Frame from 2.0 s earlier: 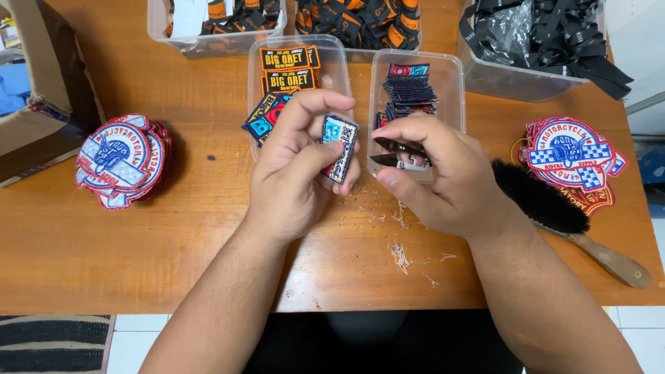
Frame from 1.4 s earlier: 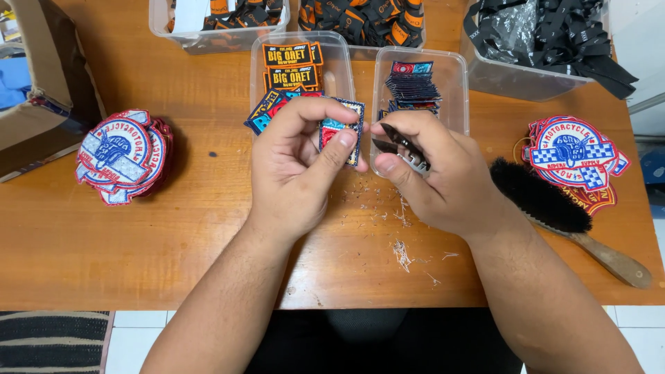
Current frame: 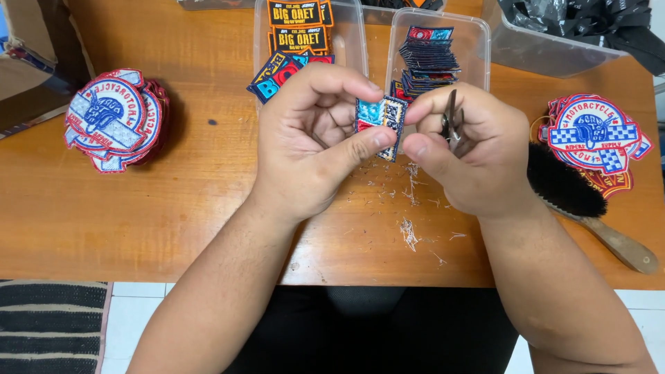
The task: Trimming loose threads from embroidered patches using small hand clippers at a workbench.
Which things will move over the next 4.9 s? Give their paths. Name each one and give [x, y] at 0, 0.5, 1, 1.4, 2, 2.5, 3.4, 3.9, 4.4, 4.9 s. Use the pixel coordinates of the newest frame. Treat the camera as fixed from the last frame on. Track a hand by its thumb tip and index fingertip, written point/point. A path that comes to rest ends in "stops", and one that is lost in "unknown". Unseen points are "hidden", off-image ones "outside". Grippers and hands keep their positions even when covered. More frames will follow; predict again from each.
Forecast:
small rectangular red, teal and navy embroidered patch: [379, 126] [375, 121] [383, 126] [380, 116] [382, 123] [370, 114] [507, 92] [506, 99] [469, 120] [346, 185]
small black thread clippers: [452, 123] [466, 119] [454, 126] [463, 114] [466, 114] [452, 107] [578, 84] [574, 87] [538, 113] [413, 169]
left hand: [390, 137]/[372, 100] [391, 132]/[368, 96] [400, 137]/[379, 102] [396, 128]/[380, 87] [401, 128]/[405, 95] [382, 117]/[387, 90] outside/[533, 353] unknown
right hand: [407, 136]/[410, 120] [421, 115]/[420, 121] [411, 128]/[416, 132] [411, 120]/[420, 105] [412, 111]/[421, 107] [418, 117]/[415, 98] [536, 95]/[548, 87] [536, 104]/[545, 96] [488, 125]/[501, 119] [377, 175]/[382, 175]

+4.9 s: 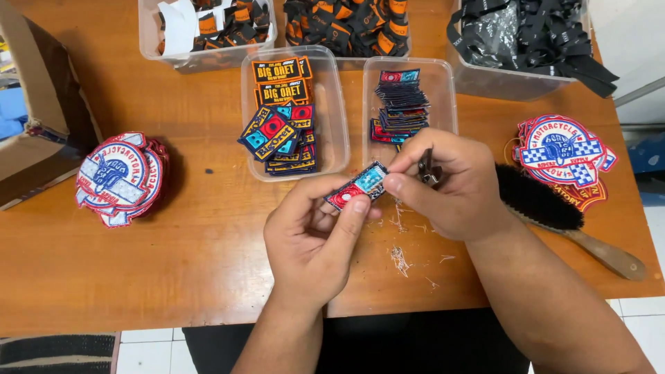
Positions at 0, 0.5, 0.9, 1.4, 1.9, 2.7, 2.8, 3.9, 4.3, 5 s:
small rectangular red, teal and navy embroidered patch: [359, 187] [333, 185] [369, 162] [340, 175] [351, 187] [333, 187] [335, 189] [330, 182] [327, 176] [332, 180]
small black thread clippers: [428, 169] [409, 169] [447, 162] [432, 164] [419, 171] [404, 176] [396, 184] [396, 179] [393, 175] [392, 173]
left hand: [364, 202]/[355, 184] [344, 188]/[338, 176] [372, 165]/[370, 156] [350, 180]/[342, 166] [363, 190]/[351, 179] [349, 188]/[336, 166] [349, 190]/[337, 168] [349, 188]/[329, 156] [345, 183]/[320, 156] [350, 186]/[328, 164]
right hand: [390, 176]/[395, 176] [370, 177]/[374, 168] [405, 151]/[416, 150] [394, 159]/[397, 162] [379, 179]/[385, 169] [391, 187]/[387, 157] [385, 196]/[379, 165] [389, 189]/[386, 165] [388, 187]/[383, 158] [384, 185]/[382, 155]

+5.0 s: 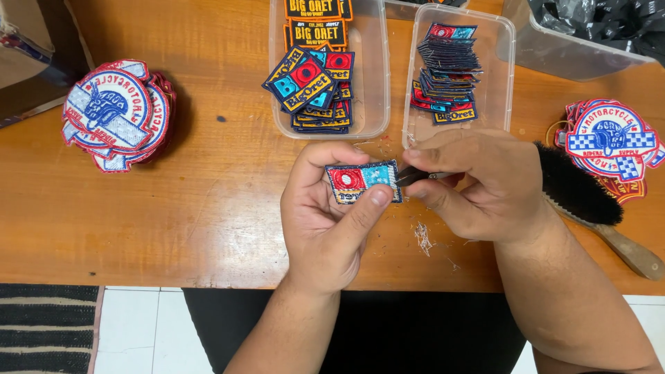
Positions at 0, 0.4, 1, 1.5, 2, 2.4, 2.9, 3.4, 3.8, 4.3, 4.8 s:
small rectangular red, teal and navy embroidered patch: [364, 182] [352, 184] [354, 179] [353, 181] [356, 171] [357, 167] [367, 167] [370, 168] [372, 172] [374, 178] [376, 179]
small black thread clippers: [422, 176] [425, 169] [415, 163] [412, 164] [416, 155] [394, 157] [389, 155] [391, 157] [391, 160] stops
left hand: [383, 189]/[359, 164] [379, 183]/[352, 165] [377, 178]/[353, 157] [377, 180]/[354, 159] [369, 171]/[344, 135] [362, 166]/[358, 144] [368, 169]/[362, 150] [370, 172]/[366, 151] [365, 171]/[369, 155] [359, 171]/[369, 160] [361, 172]/[368, 161]
right hand: [413, 187]/[413, 156] [416, 177]/[419, 154] [402, 173]/[410, 143] [402, 171]/[408, 151] [406, 165]/[419, 133] [396, 167]/[401, 140] [396, 164]/[401, 143] [396, 164]/[401, 146] [396, 165]/[401, 147] stops

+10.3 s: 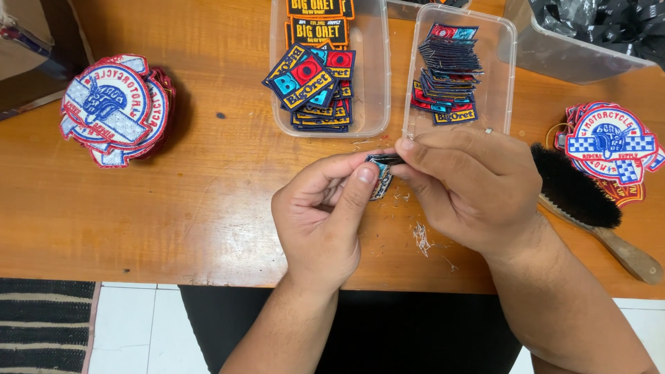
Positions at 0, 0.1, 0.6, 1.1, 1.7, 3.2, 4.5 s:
small rectangular red, teal and navy embroidered patch: [380, 178] [381, 178] [369, 150] [374, 158] [364, 161] [360, 160] [352, 160]
small black thread clippers: [392, 159] [393, 161] [445, 176] [461, 177] [452, 167] [424, 167] [433, 158]
left hand: [370, 171]/[372, 155] [371, 171]/[373, 156] [365, 177]/[377, 181] [379, 184]/[392, 174] [385, 183]/[366, 166] [381, 180]/[357, 150] [368, 172]/[345, 147]
right hand: [397, 163]/[406, 149] [398, 165]/[406, 152] [399, 196]/[411, 152] [417, 164]/[424, 162] [407, 173]/[423, 140] [393, 186]/[402, 142] [407, 171]/[414, 136]

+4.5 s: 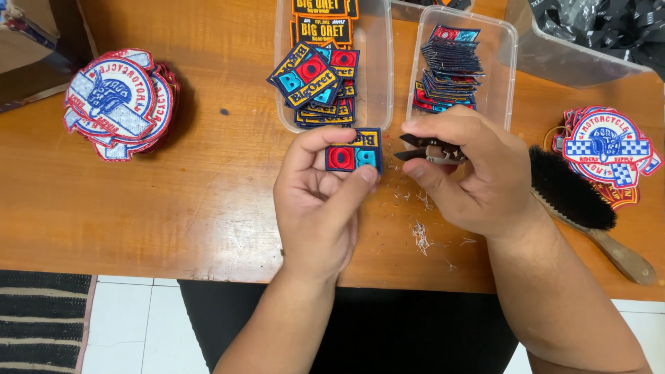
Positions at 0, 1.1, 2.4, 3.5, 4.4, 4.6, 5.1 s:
small rectangular red, teal and navy embroidered patch: [353, 152] [342, 170] [352, 183] [347, 157] [355, 163] stops
small black thread clippers: [432, 151] [410, 178] [409, 192] [419, 159] [403, 152] stops
left hand: [369, 164]/[346, 139] [367, 177]/[355, 161] [375, 191]/[369, 185] [368, 154]/[368, 155] [377, 157]/[381, 151] [381, 158]/[384, 153] [380, 158]/[388, 153]
right hand: [407, 163]/[414, 129] [395, 190]/[389, 161] [403, 202]/[388, 176] [406, 161]/[413, 137] [399, 153]/[410, 136] stops

